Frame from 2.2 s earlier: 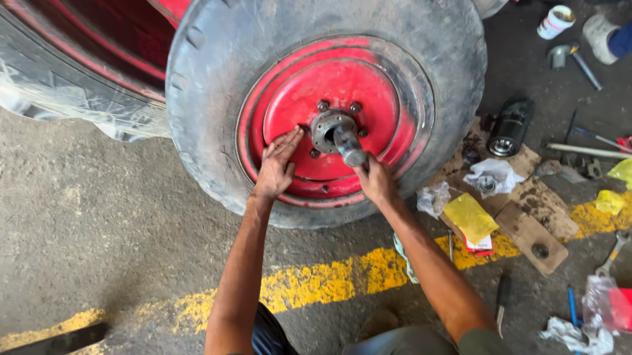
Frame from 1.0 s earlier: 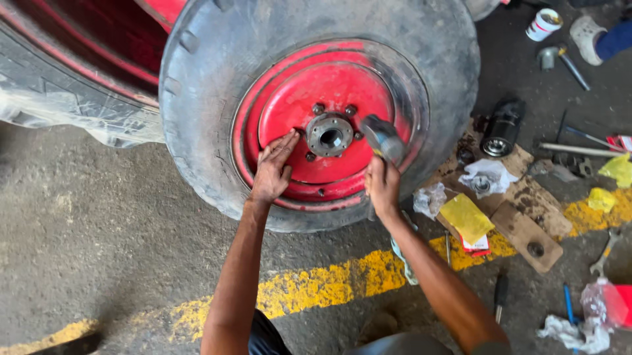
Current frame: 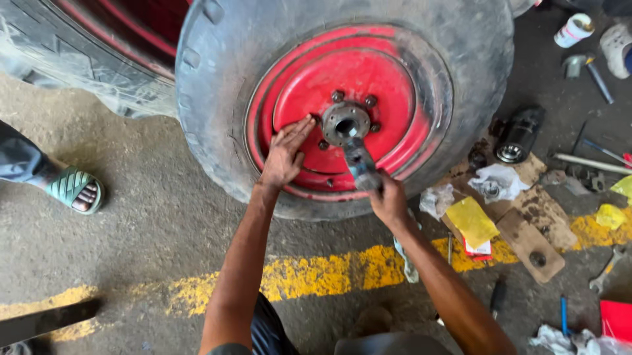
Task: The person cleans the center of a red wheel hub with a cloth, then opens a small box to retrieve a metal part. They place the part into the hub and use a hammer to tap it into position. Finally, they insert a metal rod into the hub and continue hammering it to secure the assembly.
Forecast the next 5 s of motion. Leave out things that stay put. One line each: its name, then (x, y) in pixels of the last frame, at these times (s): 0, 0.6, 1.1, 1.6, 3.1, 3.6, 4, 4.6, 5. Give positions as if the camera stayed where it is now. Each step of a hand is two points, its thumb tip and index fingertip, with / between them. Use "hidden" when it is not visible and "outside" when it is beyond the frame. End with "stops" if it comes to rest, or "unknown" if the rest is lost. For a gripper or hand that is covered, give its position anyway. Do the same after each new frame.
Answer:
blue-headed steel hammer: (362, 168) (365, 181) (371, 168) (360, 166) (435, 305) (469, 323) (485, 311) (488, 296) (451, 216)
thin metal rod: (449, 248) (449, 248) (449, 248) (449, 248) (449, 248) (449, 248) (427, 246) (442, 219) (371, 175)
left hand: (298, 154)/(311, 117) (299, 157)/(313, 119) (298, 155)/(312, 119) (297, 155)/(310, 117) (397, 246)/(404, 242) (441, 280)/(440, 278) (425, 275)/(427, 273) (427, 241)/(440, 234) (405, 203)/(394, 196)
right hand: (367, 181)/(371, 177) (367, 179)/(373, 175) (362, 174)/(367, 171) (359, 180)/(365, 177) (429, 288)/(433, 297) (453, 321)/(458, 332) (467, 312)/(469, 319) (468, 294)/(472, 301) (430, 231)/(436, 236)

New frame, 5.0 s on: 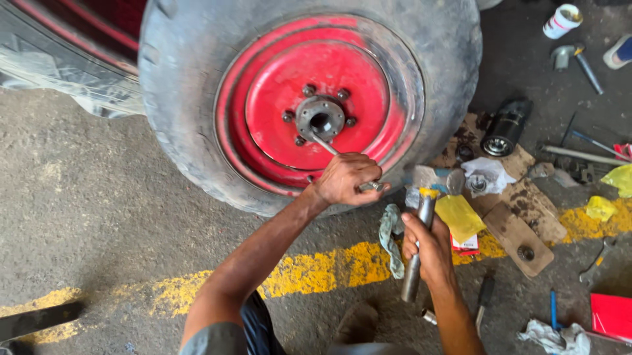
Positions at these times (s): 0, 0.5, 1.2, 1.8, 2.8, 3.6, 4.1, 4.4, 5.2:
blue-headed steel hammer: (427, 202) (431, 193) (383, 203) (377, 210) (388, 209) (388, 212) (377, 209) (388, 248) (386, 210)
thin metal rod: (342, 159) (328, 150) (323, 145) (320, 150) (333, 153) (337, 152) (330, 149) (334, 154) (328, 148)
left hand: (379, 188)/(369, 182) (369, 173)/(358, 171) (344, 177)/(359, 162) (338, 183)/(355, 168) (351, 181)/(372, 172) (353, 185)/(375, 172) (352, 175)/(368, 158) (353, 177)/(370, 164) (352, 173)/(368, 164)
right hand: (407, 217)/(413, 222) (395, 212)/(401, 221) (361, 225)/(368, 223) (355, 228)/(362, 229) (370, 223)/(370, 226) (370, 224)/(370, 227) (362, 228)/(368, 236) (365, 238)/(376, 222) (370, 224)/(373, 239)

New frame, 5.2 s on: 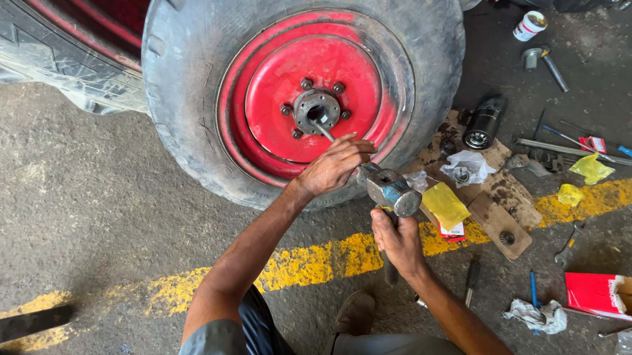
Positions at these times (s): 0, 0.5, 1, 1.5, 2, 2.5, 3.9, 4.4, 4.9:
blue-headed steel hammer: (389, 200) (385, 200) (391, 197) (389, 198) (389, 198) (408, 226) (385, 199) (394, 195) (400, 199)
left hand: (356, 168)/(371, 158) (348, 165)/(354, 159) (355, 169)/(354, 165) (356, 168)/(353, 165) (354, 167)/(354, 163) (349, 168)/(352, 163) (353, 163)/(360, 156) (351, 158)/(360, 154) (343, 161)/(349, 157)
right hand: (375, 213)/(378, 227) (371, 210)/(371, 225) (376, 207)/(371, 217) (375, 208)/(372, 220) (374, 211)/(370, 219) (383, 226)/(381, 228) (373, 216)/(372, 221) (381, 205)/(381, 215) (387, 210)/(383, 218)

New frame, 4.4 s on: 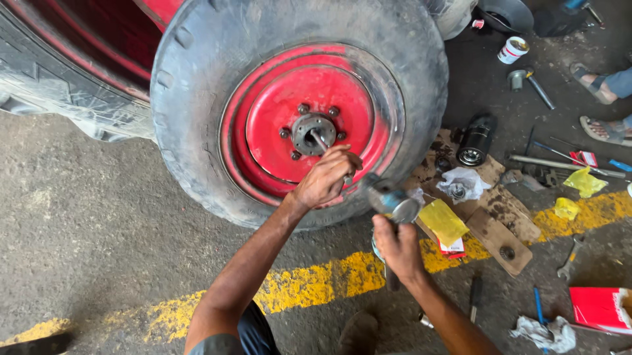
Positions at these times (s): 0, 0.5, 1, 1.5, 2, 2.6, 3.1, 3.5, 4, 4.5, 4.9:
blue-headed steel hammer: (389, 209) (395, 213) (377, 212) (360, 217) (360, 237) (391, 211) (395, 215) (390, 221) (393, 213) stops
thin metal rod: (330, 154) (323, 157) (320, 160) (318, 159) (318, 163) (342, 162) (343, 161) (343, 160) (343, 161) (334, 158) (332, 164)
left hand: (346, 175)/(355, 171) (339, 177)/(345, 174) (337, 182)/(342, 178) (335, 192)/(337, 181) (331, 199)/(336, 188) (356, 191)/(372, 187) (356, 186)/(367, 181) (358, 182)/(364, 181) (358, 191)/(365, 181) (353, 173)/(360, 164) (369, 174)/(353, 179)
right hand: (376, 219)/(378, 229) (383, 224)/(379, 232) (366, 225)/(364, 233) (350, 233)/(356, 240) (360, 246)/(357, 241) (376, 225)/(377, 224) (382, 226)/(381, 230) (376, 237)/(377, 238) (383, 227)/(383, 230) (382, 228)/(382, 238) (384, 225)/(381, 237)

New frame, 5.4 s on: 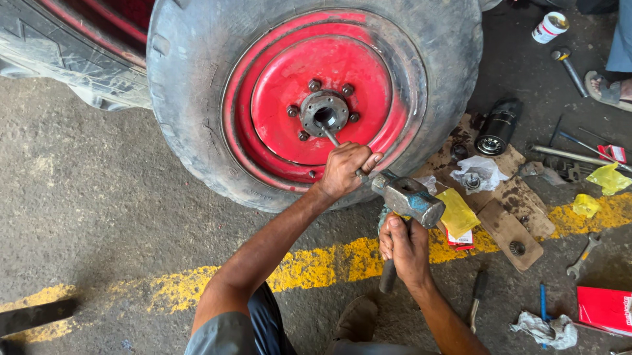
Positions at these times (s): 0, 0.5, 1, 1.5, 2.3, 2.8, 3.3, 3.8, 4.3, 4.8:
blue-headed steel hammer: (405, 208) (404, 208) (383, 207) (380, 216) (400, 215) (391, 225) (387, 208) (399, 213) (394, 287) (380, 218)
left hand: (382, 158)/(363, 164) (381, 158)/(363, 163) (377, 153)/(358, 161) (374, 154)/(358, 162) (380, 160)/(365, 160) (379, 159)/(360, 160) (363, 143)/(348, 153) (376, 167)/(354, 169) (371, 165)/(349, 168) (366, 167)/(366, 158)
right hand: (393, 219)/(388, 231) (393, 218)/(387, 229) (370, 224)/(374, 224) (373, 227)/(379, 225) (390, 227)/(385, 237) (383, 240)/(380, 245) (380, 214)/(378, 232) (394, 219)/(386, 234) (380, 241)/(375, 236) (371, 235)/(372, 242)

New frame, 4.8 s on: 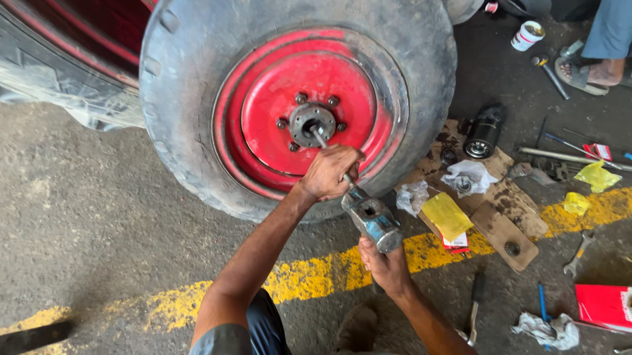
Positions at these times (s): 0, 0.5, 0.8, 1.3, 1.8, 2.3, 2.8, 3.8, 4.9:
blue-headed steel hammer: (372, 223) (379, 228) (376, 223) (398, 268) (380, 228) (384, 227) (382, 226) (378, 223) (385, 230)
left hand: (356, 174)/(356, 166) (360, 181)/(368, 172) (362, 186)/(367, 173) (361, 189)/(364, 175) (360, 187)/(365, 175) (357, 183)/(363, 174) (363, 185)/(365, 172) (361, 189)/(363, 174) (350, 184)/(361, 172)
right hand: (364, 240)/(366, 248) (370, 243)/(369, 246) (366, 238)/(368, 246) (378, 242)/(379, 250) (372, 241)/(372, 245) (375, 239)/(375, 251) (374, 239)/(373, 249) (369, 239)/(371, 244) (378, 241)/(377, 250)

